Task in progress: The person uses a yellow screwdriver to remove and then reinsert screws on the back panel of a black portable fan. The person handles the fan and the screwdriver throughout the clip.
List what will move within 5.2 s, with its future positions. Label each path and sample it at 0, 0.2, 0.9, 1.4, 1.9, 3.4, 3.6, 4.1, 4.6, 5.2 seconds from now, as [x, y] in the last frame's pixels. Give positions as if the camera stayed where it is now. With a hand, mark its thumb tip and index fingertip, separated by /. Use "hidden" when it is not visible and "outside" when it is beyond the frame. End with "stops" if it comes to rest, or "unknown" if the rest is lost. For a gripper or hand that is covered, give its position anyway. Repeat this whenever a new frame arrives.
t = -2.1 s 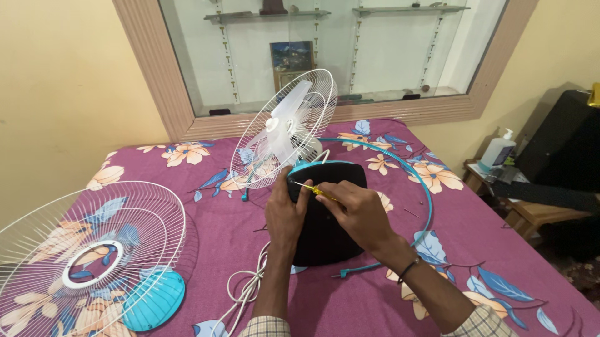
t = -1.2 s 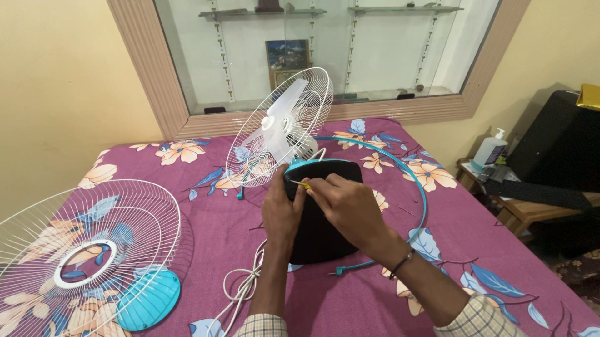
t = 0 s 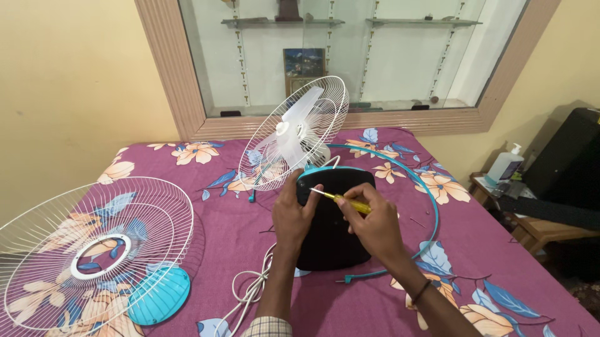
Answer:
yellow screwdriver: [340, 199] [339, 203] [323, 201] [323, 200] [312, 196] [329, 194] [328, 195] [325, 194] [316, 194] [312, 195]
left hand: [321, 186]/[302, 170] [318, 188]/[300, 170] [320, 192]/[303, 169] [320, 192]/[303, 169] [313, 199]/[301, 170] [323, 193]/[305, 169] stops
right hand: [339, 199]/[344, 200] [342, 209]/[345, 201] [327, 213]/[326, 200] [326, 211]/[326, 197] [318, 208]/[319, 196] [339, 204]/[331, 190] [334, 204]/[331, 190] [324, 200]/[327, 186] [328, 205]/[321, 192] [312, 200]/[321, 203]

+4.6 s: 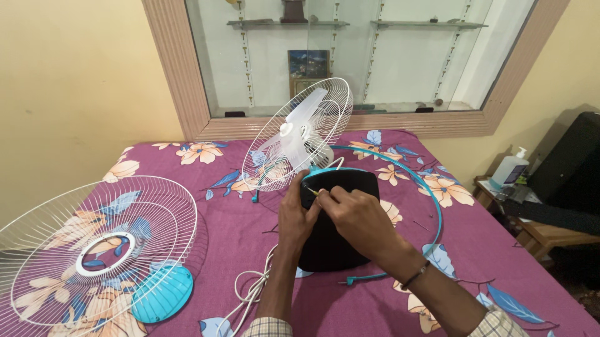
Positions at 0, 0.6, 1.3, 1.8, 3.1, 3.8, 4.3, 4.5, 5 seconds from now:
yellow screwdriver: [319, 195] [315, 197] [340, 200] [322, 196] [317, 193] [317, 199] [320, 205] [332, 202] [333, 205]
right hand: [331, 206]/[324, 193] [315, 201]/[323, 204] [336, 204]/[339, 193] [330, 208]/[323, 191] [329, 203]/[322, 188] [317, 204]/[323, 196] [325, 205]/[323, 211] [333, 205]/[331, 203] [334, 214]/[330, 196]

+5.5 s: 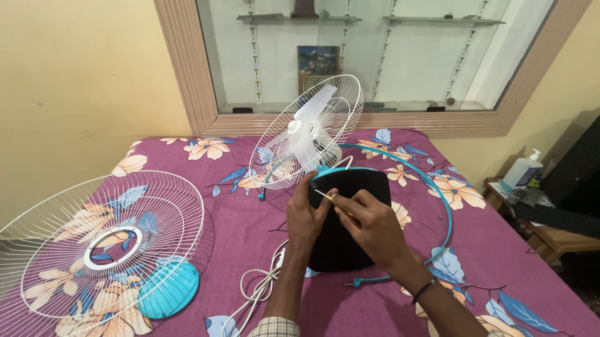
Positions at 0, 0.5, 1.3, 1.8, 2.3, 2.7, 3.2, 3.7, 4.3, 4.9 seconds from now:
yellow screwdriver: [334, 200] [327, 195] [328, 201] [349, 206] [400, 217] [404, 236] [396, 247] [393, 252] hidden hidden
table fan with black base: [343, 188] [341, 187] [342, 189] [339, 188] [331, 192] [327, 191] [325, 189] [317, 187] [324, 188] [327, 186]
left hand: [337, 191]/[316, 173] [330, 195]/[314, 170] [339, 191]/[316, 171] [333, 191]/[312, 172] [321, 194]/[297, 167] [310, 188]/[280, 161] [364, 216]/[361, 200] [354, 233]/[359, 212] [349, 241]/[334, 211] [326, 239]/[302, 215]
right hand: [337, 212]/[331, 196] [338, 207]/[331, 190] [330, 205]/[336, 211] [356, 209]/[349, 206] [397, 226]/[395, 219] [399, 241]/[398, 236] [392, 234]/[396, 233] [388, 240]/[391, 244] [365, 248]/[373, 223] [358, 241]/[360, 224]

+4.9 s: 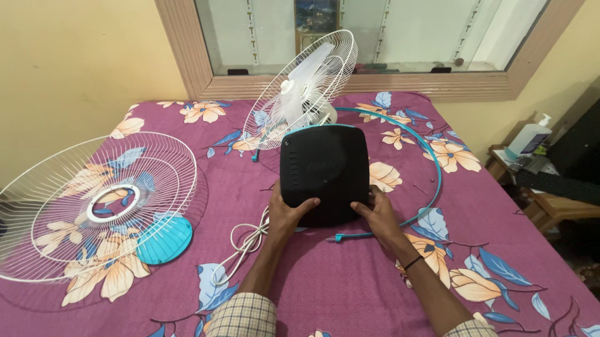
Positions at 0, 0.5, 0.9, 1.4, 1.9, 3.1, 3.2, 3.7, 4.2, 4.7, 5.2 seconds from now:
table fan with black base: [321, 149] [314, 145] [304, 145] [298, 145] [296, 145] [285, 134] [278, 125] [278, 129] [292, 149] stops
small black rubber foot with screw: hidden hidden hidden hidden hidden hidden [333, 196] [333, 196] [347, 194] [361, 193] [376, 191]
left hand: [318, 200]/[297, 178] [305, 192]/[289, 173] [294, 194]/[267, 166] [295, 196]/[292, 172] [346, 220]/[358, 212] [256, 165]/[254, 161] [249, 156]/[245, 152] [250, 159]/[246, 155] [268, 182]/[269, 176] [271, 186]/[261, 174] [255, 179]/[223, 163]
right hand: [351, 203]/[354, 187] [346, 198]/[346, 181] [411, 200]/[407, 192] [458, 215]/[452, 209] [518, 230]/[505, 219] [334, 195]/[333, 182] [348, 190]/[346, 177] [342, 199]/[339, 186] [333, 194]/[328, 186] [335, 201]/[335, 198] [373, 189]/[369, 183]

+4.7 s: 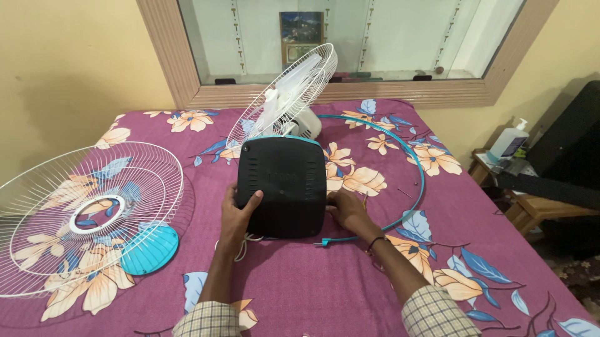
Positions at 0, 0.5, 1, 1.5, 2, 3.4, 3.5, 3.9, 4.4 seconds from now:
small black rubber foot with screw: [349, 198] [363, 195] [374, 191] [373, 197] [371, 193] [366, 185] [365, 182] [364, 182] [368, 186]
left hand: [260, 193]/[249, 181] [243, 186]/[211, 171] [345, 198]/[343, 186] [368, 199]/[373, 190] [368, 197]/[370, 195] [364, 190]/[364, 186] [363, 186]/[364, 182] [362, 187]/[363, 183] [364, 192]/[367, 186]
right hand: [323, 206]/[323, 203] [361, 194]/[356, 188] [380, 190]/[373, 185] [380, 196]/[374, 191] [379, 194]/[376, 195] [372, 189]/[370, 186] [368, 187]/[369, 184] [368, 187]/[368, 186] [371, 192]/[374, 184]

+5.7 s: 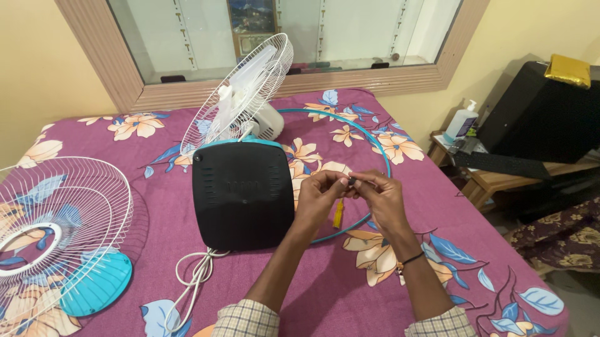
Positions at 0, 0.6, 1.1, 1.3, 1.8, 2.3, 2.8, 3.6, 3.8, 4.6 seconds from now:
table fan with black base: [243, 164] [243, 164] [243, 164] [243, 164] [245, 166] [249, 162] [269, 161] [268, 162] [267, 161] [266, 156]
small black rubber foot with screw: [352, 182] [345, 182] [346, 184] [346, 184] [354, 179] [324, 176] [311, 159] [307, 153] [308, 152] [304, 145]
left hand: [344, 179]/[348, 179] [339, 177]/[338, 178] [342, 179]/[339, 180] [340, 180]/[338, 178] [269, 153]/[253, 134] [276, 163]/[224, 129] [297, 162]/[251, 143] [297, 163]/[251, 143] [296, 164]/[250, 143] [292, 157]/[246, 137]
right hand: [355, 182]/[351, 173] [350, 185]/[344, 176] [351, 187]/[347, 182] [349, 188]/[344, 182] [357, 183]/[355, 180] [327, 179]/[323, 174] [311, 162]/[312, 157] [307, 153]/[321, 139] [309, 156]/[311, 145] [304, 148]/[308, 146]

